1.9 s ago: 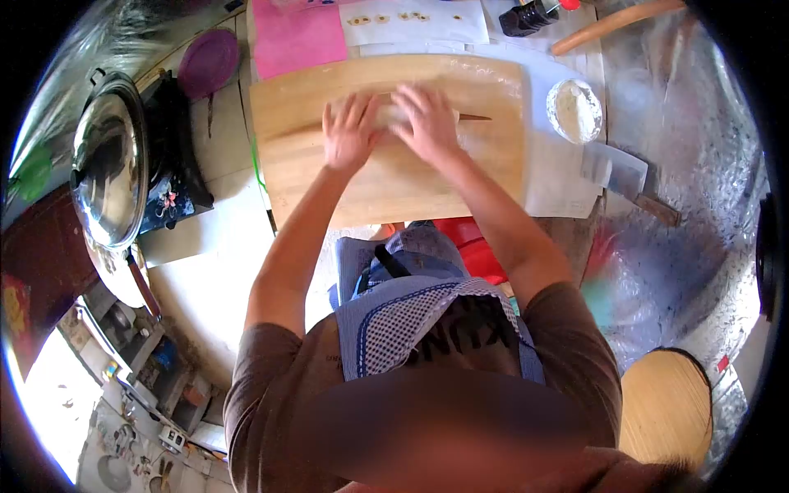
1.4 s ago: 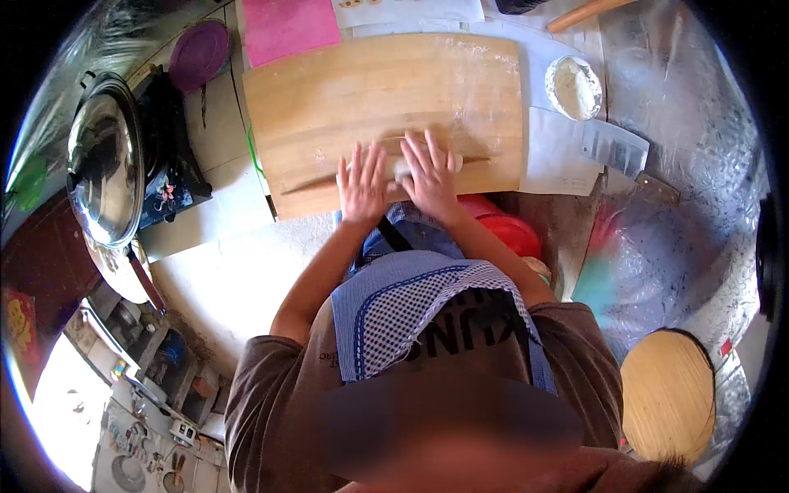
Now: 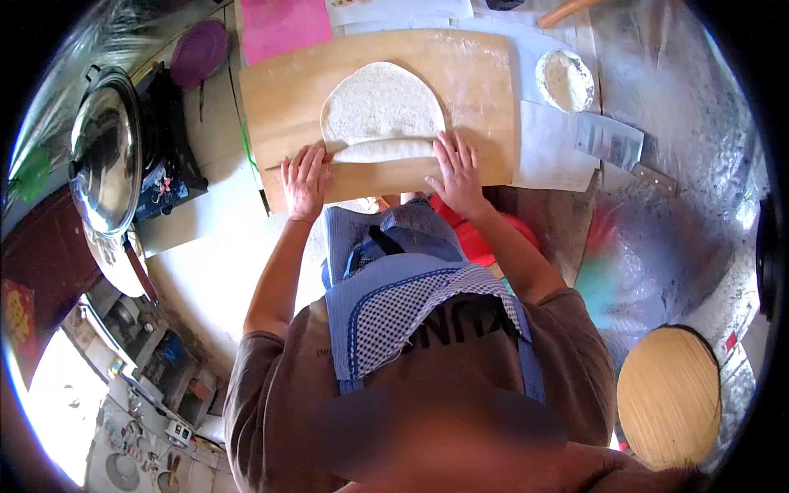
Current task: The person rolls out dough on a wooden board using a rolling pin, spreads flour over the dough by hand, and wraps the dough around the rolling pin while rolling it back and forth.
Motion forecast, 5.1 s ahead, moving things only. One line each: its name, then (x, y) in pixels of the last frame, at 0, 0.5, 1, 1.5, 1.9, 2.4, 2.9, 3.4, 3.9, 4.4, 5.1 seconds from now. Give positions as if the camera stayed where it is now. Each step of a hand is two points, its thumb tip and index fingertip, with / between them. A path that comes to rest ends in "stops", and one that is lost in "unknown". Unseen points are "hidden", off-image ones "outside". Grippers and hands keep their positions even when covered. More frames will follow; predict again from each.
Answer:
round sheet of dough: (382, 113) (380, 130) (391, 101) (391, 101) (396, 97) (395, 100) (390, 106) (390, 106) (390, 106) (400, 102) (392, 103)
thin tapered wooden rolling pin: (380, 152) (373, 196) (389, 180) (328, 129) (328, 107) (327, 96) (330, 77) (313, 102) (318, 120) (327, 118) (391, 123)
left hand: (327, 172)/(321, 147) (316, 202)/(324, 191) (320, 220)/(321, 210) (331, 208)/(322, 196) (336, 190)/(331, 181) (340, 171)/(332, 159) (348, 145)/(337, 146) (333, 170)/(327, 173) (330, 191)/(323, 192) (317, 191)/(314, 188) (356, 165)/(356, 143)
right hand: (428, 179)/(437, 142) (392, 95)/(399, 87) (546, 64)/(547, 60) (545, 71)/(540, 65) (361, 123)/(360, 89) (341, 138)/(330, 113) (563, 66)/(561, 57) (503, 79)/(501, 73) (413, 91)/(408, 84) (337, 102)/(342, 72) (436, 120)/(446, 115)

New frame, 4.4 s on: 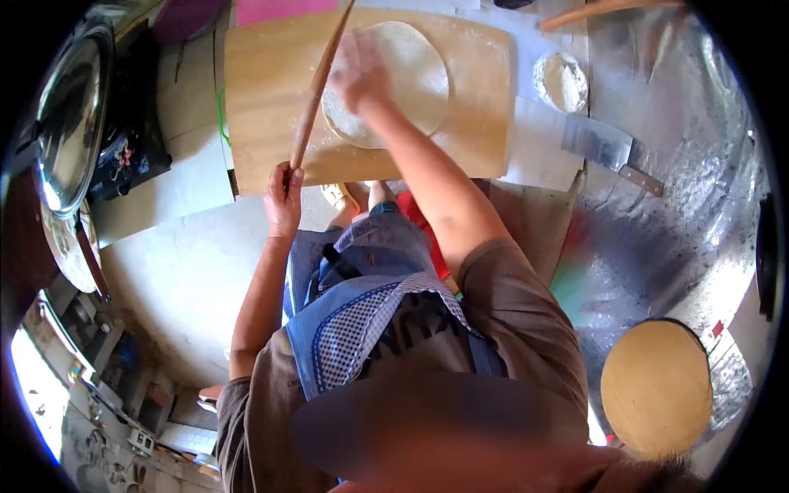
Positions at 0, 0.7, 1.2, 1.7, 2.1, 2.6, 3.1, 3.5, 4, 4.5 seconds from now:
round sheet of dough: (394, 84) (383, 85) (377, 92) (372, 105) (372, 107) (372, 109) (375, 93) (376, 94) (377, 70) (362, 118)
thin tapered wooden rolling pin: (317, 90) (387, 102) (360, 121) (363, 153) (363, 156) (360, 161) (362, 119) (363, 127) (364, 81) (358, 118)
left hand: (297, 170)/(292, 168) (342, 144)/(346, 120) (309, 135)/(323, 117) (365, 164)/(370, 144) (385, 181)/(369, 143) (381, 183)/(370, 142) (377, 132)/(366, 96) (366, 140)/(363, 106) (352, 91)/(361, 65) (361, 115)/(355, 80)
right hand: (330, 75)/(340, 43) (431, 105)/(442, 101) (395, 133)/(388, 110) (390, 156)/(381, 142) (371, 167)/(372, 134) (360, 178)/(369, 138) (369, 133)/(379, 102) (373, 146)/(378, 108) (382, 91)/(379, 70) (370, 109)/(378, 77)

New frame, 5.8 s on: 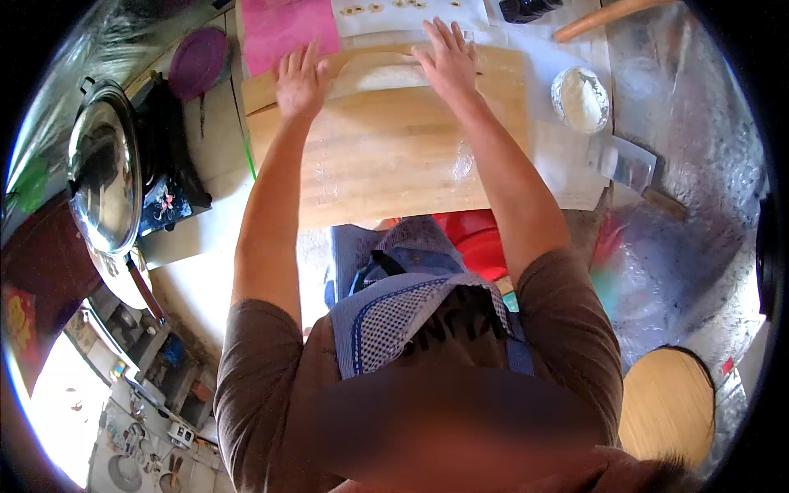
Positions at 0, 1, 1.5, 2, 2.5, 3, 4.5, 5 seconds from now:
round sheet of dough: (376, 78) (382, 129) (379, 158) (378, 154) (371, 161) (381, 169) (365, 128) (356, 86)
thin tapered wooden rolling pin: (370, 79) (371, 175) (373, 218) (384, 159) (397, 181) (395, 207) (364, 139) (350, 88)
left hand: (326, 60)/(310, 38) (303, 167)/(296, 160) (308, 253)/(310, 245) (342, 217)/(341, 203) (355, 233)/(356, 217) (409, 230)/(395, 203) (353, 146)/(330, 118) (340, 102)/(331, 79)
right hand: (411, 50)/(424, 23) (411, 200)/(435, 163) (446, 212)/(449, 196) (442, 163)/(453, 160) (407, 181)/(400, 166) (406, 217)/(396, 199) (388, 142)/(380, 109) (375, 93)/(365, 67)

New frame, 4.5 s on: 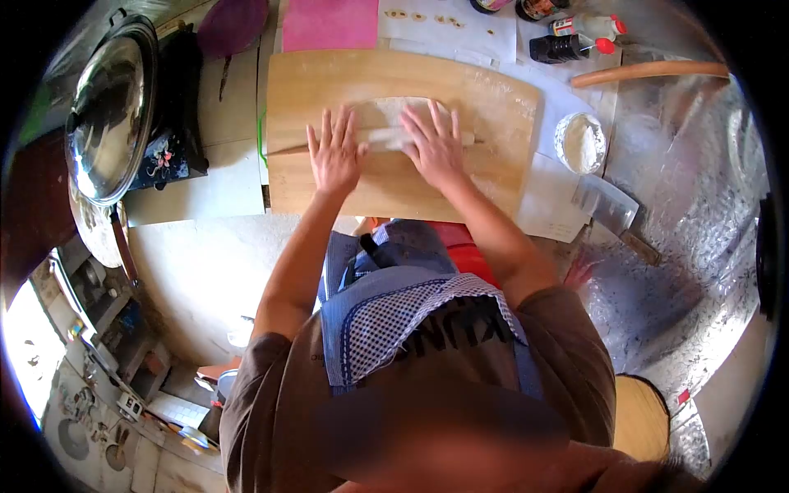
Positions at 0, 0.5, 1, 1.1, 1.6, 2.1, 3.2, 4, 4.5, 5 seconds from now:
round sheet of dough: (385, 128) (385, 87) (388, 168) (390, 128) (394, 131) (390, 159) (400, 131) (408, 135) (404, 155) (404, 155)
thin tapered wooden rolling pin: (380, 138) (378, 87) (381, 168) (383, 128) (387, 131) (385, 159) (394, 131) (390, 179) (382, 216) (406, 165)
left hand: (367, 143)/(352, 111) (365, 98)/(363, 74) (378, 170)/(374, 137) (377, 94)/(365, 61) (381, 145)/(372, 107) (348, 167)/(357, 144) (343, 128)/(332, 110) (326, 179)/(324, 167) (318, 218)/(326, 207) (347, 217)/(349, 199)
right hand: (401, 145)/(401, 114) (399, 97)/(397, 71) (396, 170)/(412, 137) (406, 87)/(430, 59) (402, 141)/(418, 106) (422, 171)/(417, 149) (452, 135)/(465, 110) (434, 213)/(453, 181) (416, 223)/(423, 196) (464, 172)/(476, 170)

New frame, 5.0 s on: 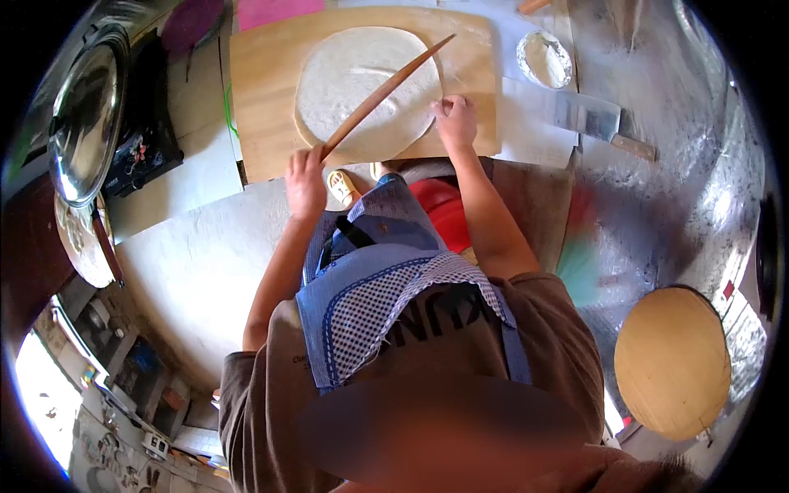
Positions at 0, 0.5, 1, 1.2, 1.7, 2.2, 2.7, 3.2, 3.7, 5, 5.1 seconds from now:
round sheet of dough: (369, 95) (365, 92) (363, 86) (362, 90) (363, 102) (360, 104) (350, 84) (352, 76) (354, 50) (370, 49) (371, 61)
thin tapered wooden rolling pin: (372, 100) (392, 109) (386, 118) (382, 131) (380, 142) (372, 147) (353, 106) (351, 91) (348, 54) (365, 55) (366, 73)
left hand: (322, 164)/(321, 145) (348, 169)/(350, 142) (339, 170)/(343, 150) (356, 160)/(358, 138) (368, 157)/(373, 140) (370, 173)/(363, 146) (350, 107)/(336, 82) (325, 85)/(307, 60) (332, 62)/(332, 43) (333, 71)/(318, 40) (337, 110)/(321, 74)
right hand: (434, 104)/(447, 101) (429, 107)/(437, 100) (403, 120)/(390, 106) (396, 132)/(387, 123) (408, 103)/(410, 99) (394, 149)/(386, 132) (352, 95)/(350, 66) (373, 69)/(377, 39) (370, 44)/(365, 22) (403, 73)/(412, 41) (404, 95)/(414, 61)

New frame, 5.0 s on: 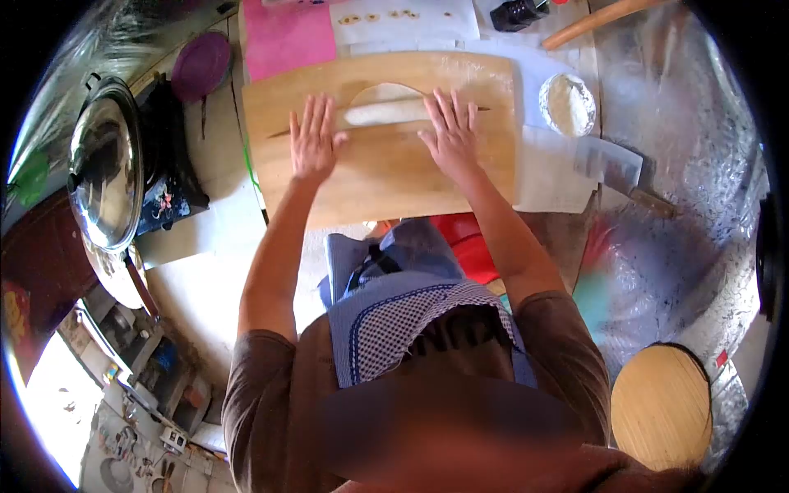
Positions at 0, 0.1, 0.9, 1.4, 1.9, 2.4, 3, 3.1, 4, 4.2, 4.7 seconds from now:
round sheet of dough: (386, 110) (387, 124) (386, 98) (374, 139) (375, 121) (376, 147) (383, 126) (389, 107) (391, 125) stops
thin tapered wooden rolling pin: (381, 115) (382, 135) (381, 100) (374, 138) (373, 140) (368, 193) (368, 165) (374, 148) (360, 213) (359, 210) (619, 19)
left hand: (349, 132)/(331, 99) (355, 171)/(337, 136) (334, 87)/(318, 62) (316, 130)/(309, 108) (312, 133)/(302, 111) (311, 204)/(302, 185) (308, 159)/(308, 146) (310, 148)/(309, 136) (331, 210)/(339, 193) (336, 215)/(340, 200) (334, 146)/(303, 129)
right hand: (420, 132)/(428, 99) (421, 158)/(431, 123) (424, 79)/(441, 51) (431, 140)/(433, 116) (424, 155)/(442, 125) (420, 166)/(426, 144) (400, 78)/(412, 76) (412, 57)/(421, 55) (374, 222)/(370, 199) (380, 216)/(374, 202) (608, 13)/(614, 17)

